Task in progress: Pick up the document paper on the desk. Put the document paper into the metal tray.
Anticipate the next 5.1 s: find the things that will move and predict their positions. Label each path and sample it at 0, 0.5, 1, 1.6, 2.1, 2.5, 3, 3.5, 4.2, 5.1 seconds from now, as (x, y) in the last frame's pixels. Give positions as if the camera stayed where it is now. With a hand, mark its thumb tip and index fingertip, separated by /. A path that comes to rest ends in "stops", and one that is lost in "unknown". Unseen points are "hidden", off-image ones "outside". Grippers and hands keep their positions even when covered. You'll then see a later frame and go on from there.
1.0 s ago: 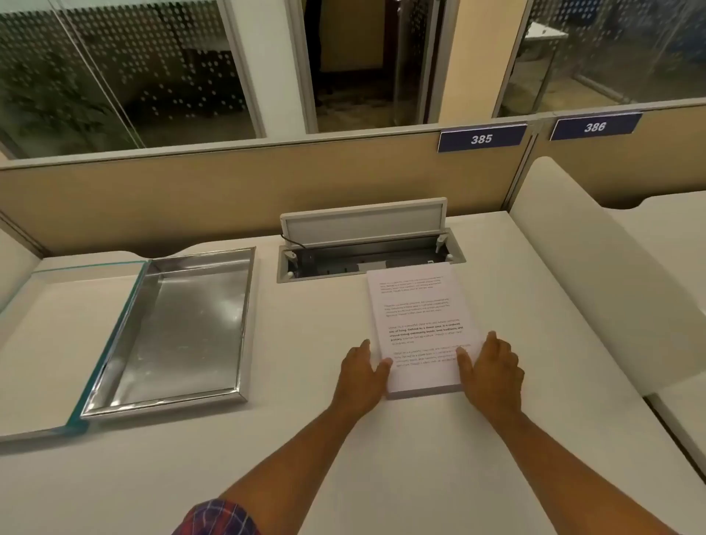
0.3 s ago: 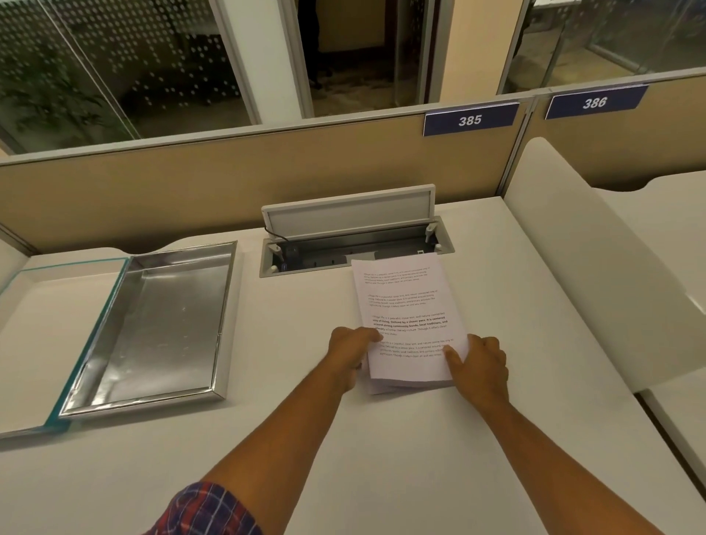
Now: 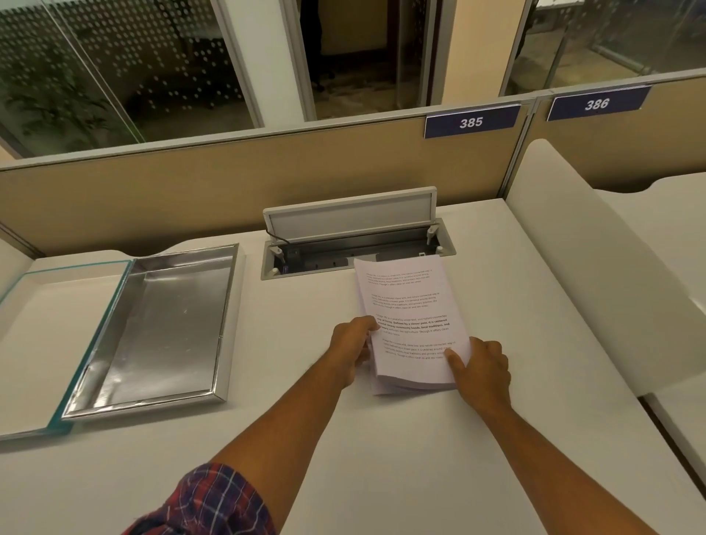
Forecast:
stack of printed paper: (413, 321) (410, 319) (396, 324) (284, 348) (232, 390) (198, 409) (229, 399) (255, 385) (146, 330) (164, 320)
left hand: (373, 327)/(376, 327) (375, 327)/(378, 321) (356, 328)/(355, 306) (226, 378)/(225, 355) (189, 423)/(171, 397) (158, 400)/(147, 360) (171, 415)/(159, 389) (187, 425)/(193, 403) (96, 350)/(112, 343) (127, 339)/(133, 335)
right hand: (450, 353)/(469, 351) (449, 353)/(469, 351) (442, 332)/(451, 341) (334, 359)/(337, 348) (291, 399)/(284, 389) (249, 390)/(270, 355) (288, 410)/(289, 399) (298, 423)/(295, 416) (193, 334)/(205, 341) (174, 323)/(206, 306)

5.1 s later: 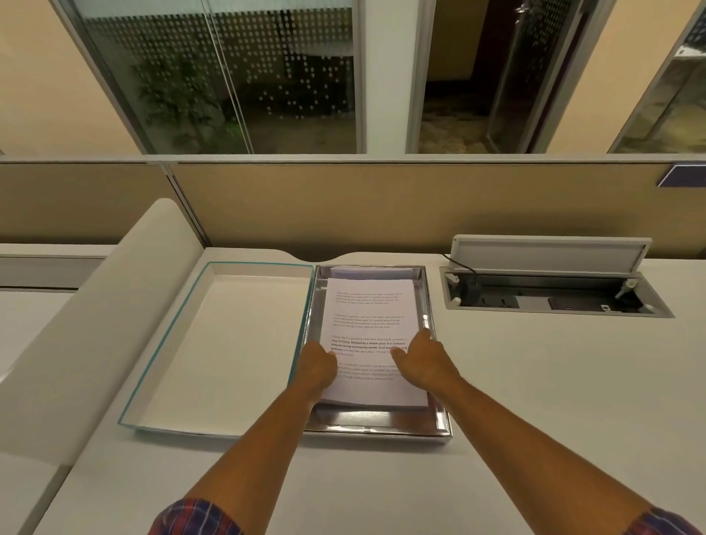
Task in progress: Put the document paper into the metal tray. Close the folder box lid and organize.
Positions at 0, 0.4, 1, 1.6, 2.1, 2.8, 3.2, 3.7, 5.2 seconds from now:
teal and white box lid: (224, 345) (224, 345) (224, 345) (223, 346) (233, 304) (353, 319) (364, 325) (363, 335) (360, 348)
left hand: (329, 352)/(327, 348) (333, 365)/(326, 352) (242, 405)/(195, 391) (221, 423)/(195, 417) (253, 389)/(209, 372) (359, 396)/(350, 355) (351, 442)/(372, 386) (294, 389)/(296, 400) (359, 313)/(339, 286)
right hand: (393, 345)/(413, 331) (375, 401)/(394, 370) (375, 444)/(394, 390) (372, 444)/(393, 391) (374, 444)/(392, 391) (448, 341)/(427, 333) (439, 366)/(444, 373) (434, 395)/(438, 398) (368, 371)/(392, 337)

